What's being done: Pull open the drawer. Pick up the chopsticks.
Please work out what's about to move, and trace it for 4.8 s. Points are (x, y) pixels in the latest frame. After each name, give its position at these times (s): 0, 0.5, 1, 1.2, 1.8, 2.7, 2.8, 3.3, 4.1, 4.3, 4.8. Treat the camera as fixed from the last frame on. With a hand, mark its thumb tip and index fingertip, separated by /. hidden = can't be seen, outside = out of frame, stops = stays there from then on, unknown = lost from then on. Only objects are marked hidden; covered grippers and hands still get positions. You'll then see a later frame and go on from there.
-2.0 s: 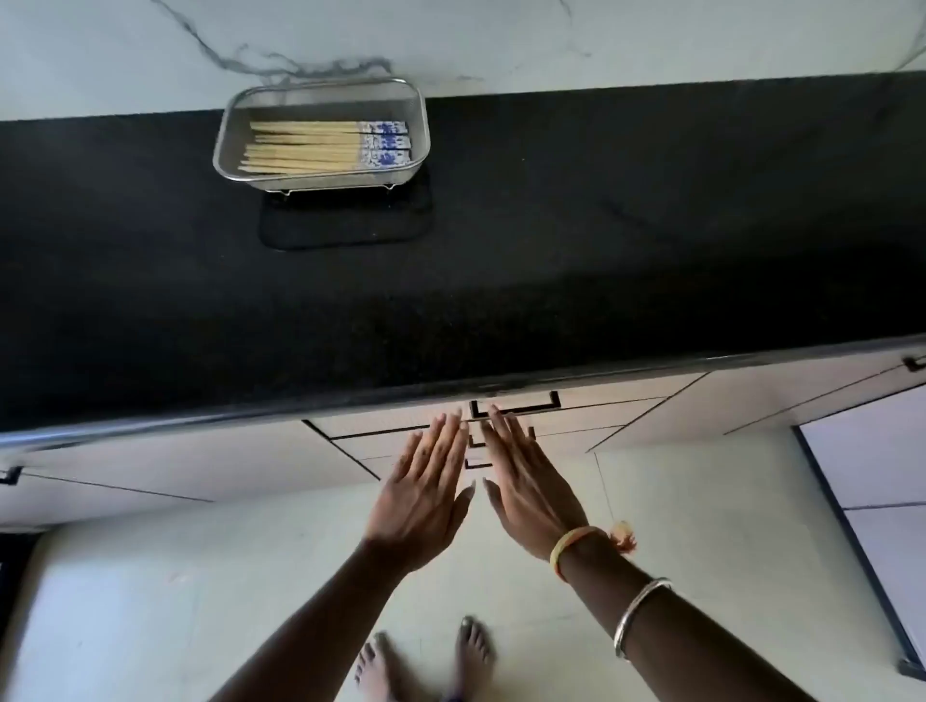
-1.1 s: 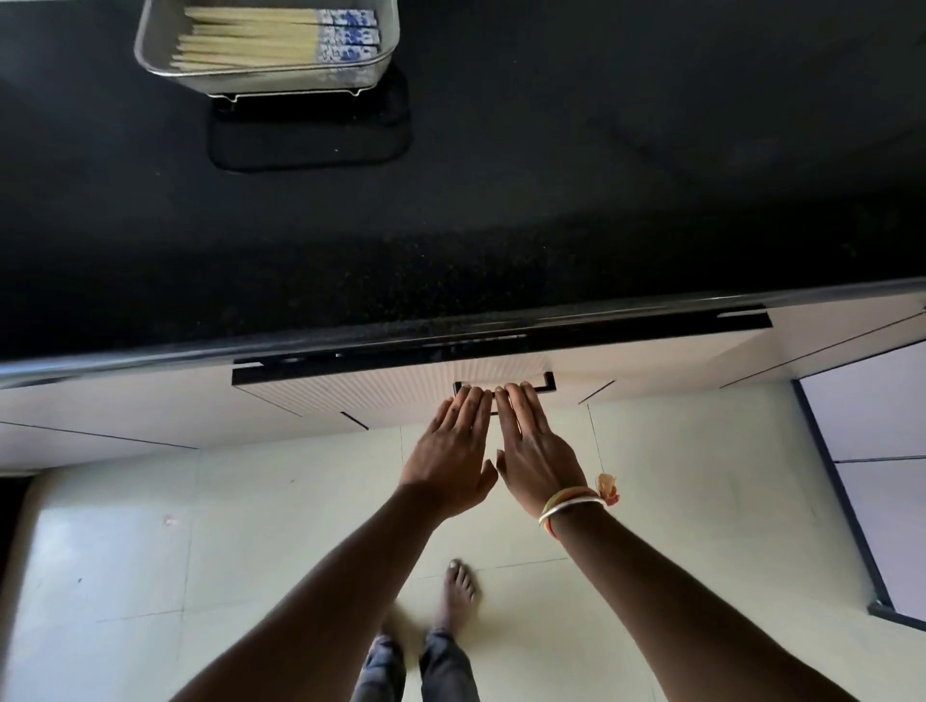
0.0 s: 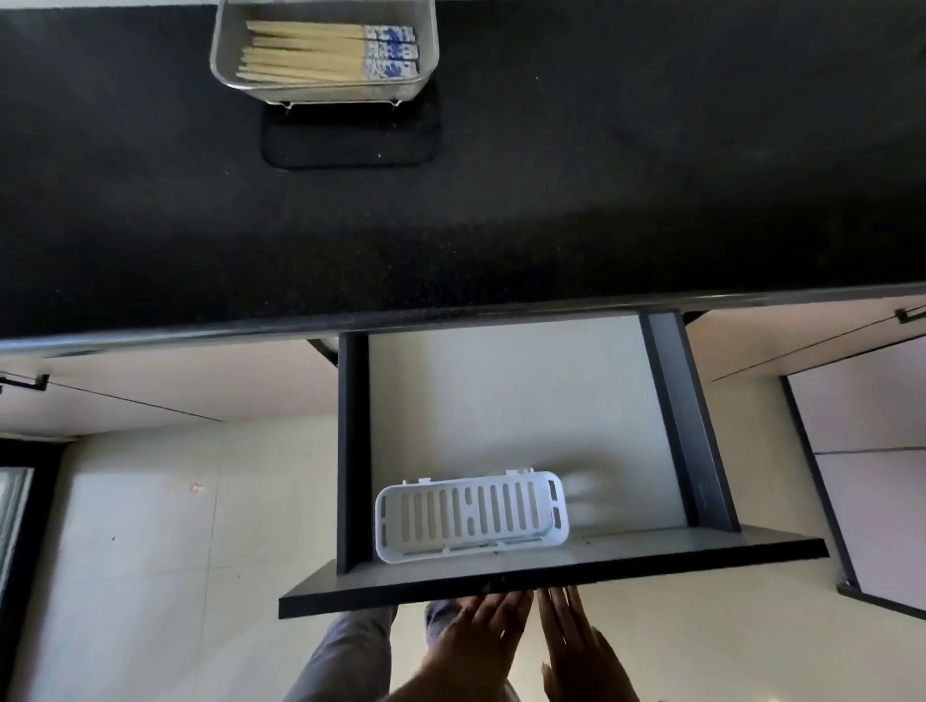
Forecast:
kitchen drawer with black handle: (528, 456) (477, 394) stops
bunch of wooden chopsticks with blue-patterned ends: (330, 64) (330, 64) (330, 64) (331, 73) (334, 64) outside outside (380, 59) (375, 108) (362, 93) (308, 175)
bunch of wooden chopsticks with blue-patterned ends: (333, 41) (333, 41) (333, 41) (337, 48) (340, 57) outside outside (401, 68) (395, 117) (383, 99) (331, 168)

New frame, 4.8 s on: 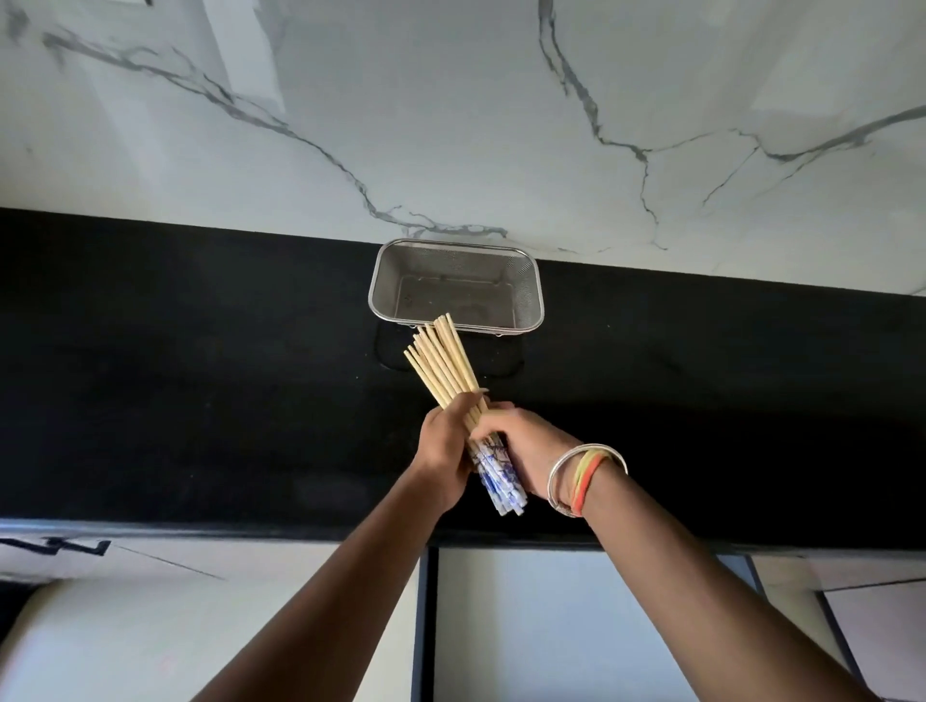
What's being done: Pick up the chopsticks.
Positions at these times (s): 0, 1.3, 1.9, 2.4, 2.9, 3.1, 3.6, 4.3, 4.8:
bunch of wooden chopsticks with blue-patterned ends: (457, 412) (461, 381) (456, 364) (468, 366) (471, 366) (479, 372) (483, 377) (481, 386) (506, 358)
bunch of wooden chopsticks with blue-patterned ends: (469, 402) (500, 365) (523, 349) (558, 355) (562, 374) (558, 378) (576, 384) (562, 404) (546, 381)
left hand: (482, 399)/(500, 407) (482, 364)/(484, 369) (482, 346)/(476, 347) (500, 361)/(485, 388) (499, 367)/(486, 396) (507, 375)/(495, 400) (509, 380)/(493, 409) (510, 389)/(492, 418) (549, 375)/(541, 347)
right hand: (463, 430)/(454, 426) (493, 373)/(491, 385) (510, 359)/(509, 364) (517, 360)/(524, 374) (526, 348)/(532, 374) (526, 352)/(531, 374) (545, 350)/(542, 382) (532, 396)/(531, 414) (511, 385)/(507, 412)

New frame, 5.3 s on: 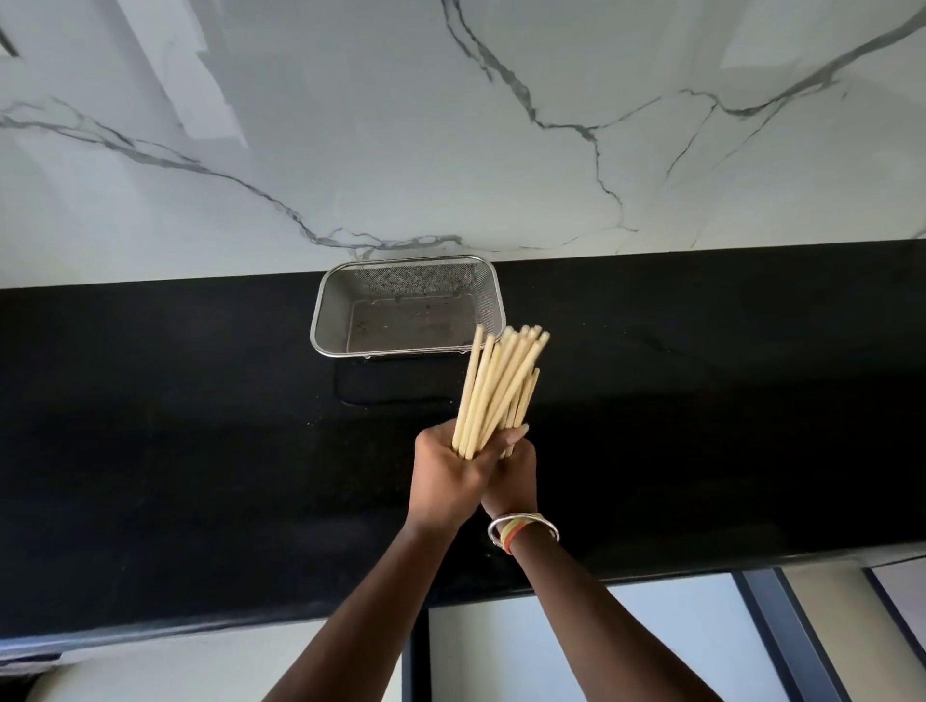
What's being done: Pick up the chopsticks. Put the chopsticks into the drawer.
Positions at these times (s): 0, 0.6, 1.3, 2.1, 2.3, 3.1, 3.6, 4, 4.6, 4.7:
bunch of wooden chopsticks with blue-patterned ends: (480, 412) (463, 416) (399, 540) (383, 554) (377, 554) (383, 548) (393, 547) (482, 468) (476, 406) (461, 409)
bunch of wooden chopsticks with blue-patterned ends: (518, 412) (529, 468) outside outside outside outside outside outside stops
left hand: (514, 437)/(506, 423) (517, 484)/(503, 446) (453, 520)/(451, 569) (441, 540)/(434, 587) (436, 541)/(429, 587) (441, 536)/(432, 583) (451, 539)/(441, 587) (495, 493)/(497, 503) (424, 479)/(421, 416) (423, 462)/(418, 408)
right hand: (474, 440)/(470, 443) (491, 506)/(499, 517) outside outside outside outside outside (425, 464)/(451, 431) (444, 408)/(450, 430) (442, 424)/(445, 442)

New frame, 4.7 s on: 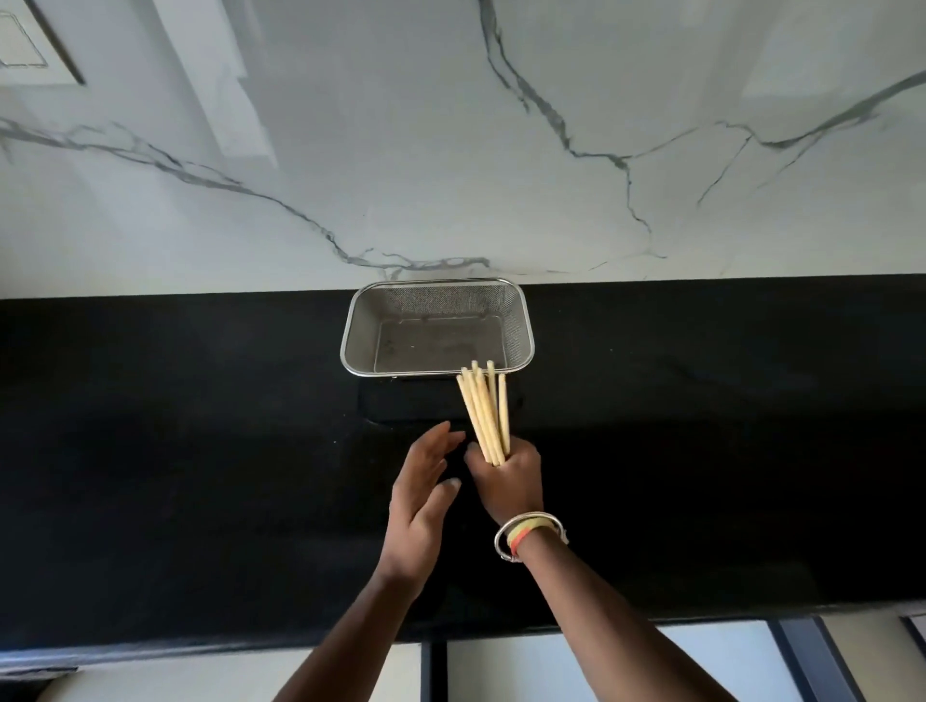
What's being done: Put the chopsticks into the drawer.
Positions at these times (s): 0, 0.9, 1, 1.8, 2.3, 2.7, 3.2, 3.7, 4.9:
bunch of wooden chopsticks with blue-patterned ends: (492, 434) outside outside outside outside outside outside outside outside
left hand: (453, 487)/(449, 432) outside outside outside outside outside outside outside outside
right hand: (472, 449)/(476, 468) outside outside outside outside outside outside outside outside

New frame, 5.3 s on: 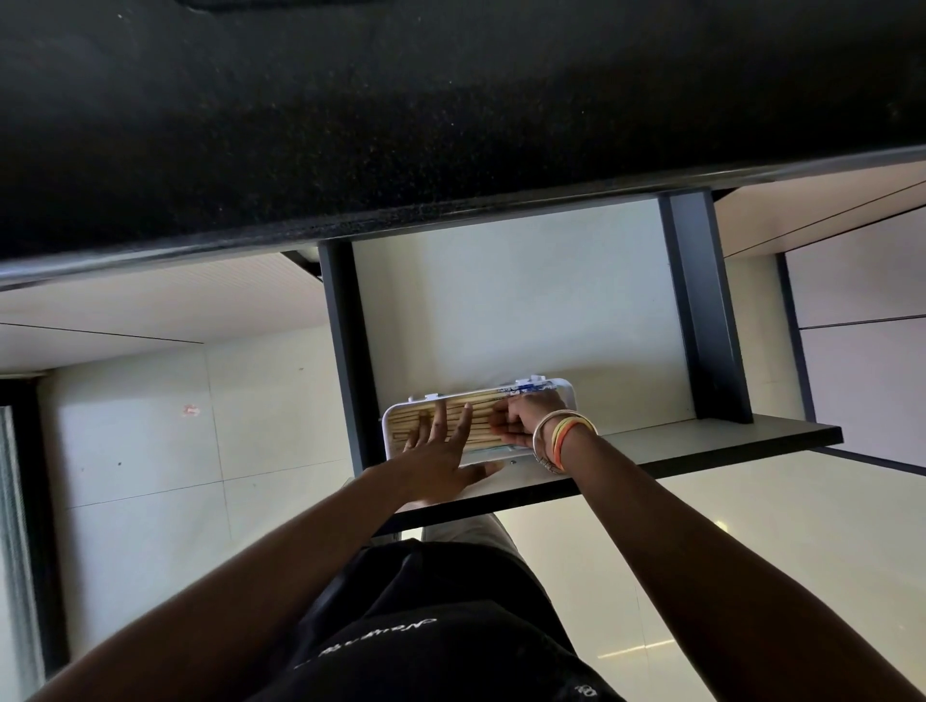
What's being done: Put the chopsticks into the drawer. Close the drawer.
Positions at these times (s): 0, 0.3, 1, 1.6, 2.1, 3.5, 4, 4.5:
kitchen drawer with black handle: (538, 350) (538, 350) (538, 350) (538, 350) (538, 350) (528, 262) (506, 230) (495, 230)
left hand: (494, 465)/(469, 405) (488, 462)/(441, 407) (472, 461)/(447, 405) (465, 466)/(470, 419) (484, 521)/(473, 435) (438, 303)/(387, 202) (383, 252)/(368, 162) (342, 210)/(369, 147)
right hand: (513, 424)/(492, 413) (523, 412)/(508, 399) (522, 407)/(507, 399) (545, 403)/(529, 395) (613, 433)/(606, 424) (513, 289)/(572, 193) (530, 232)/(567, 145) (564, 216)/(569, 146)

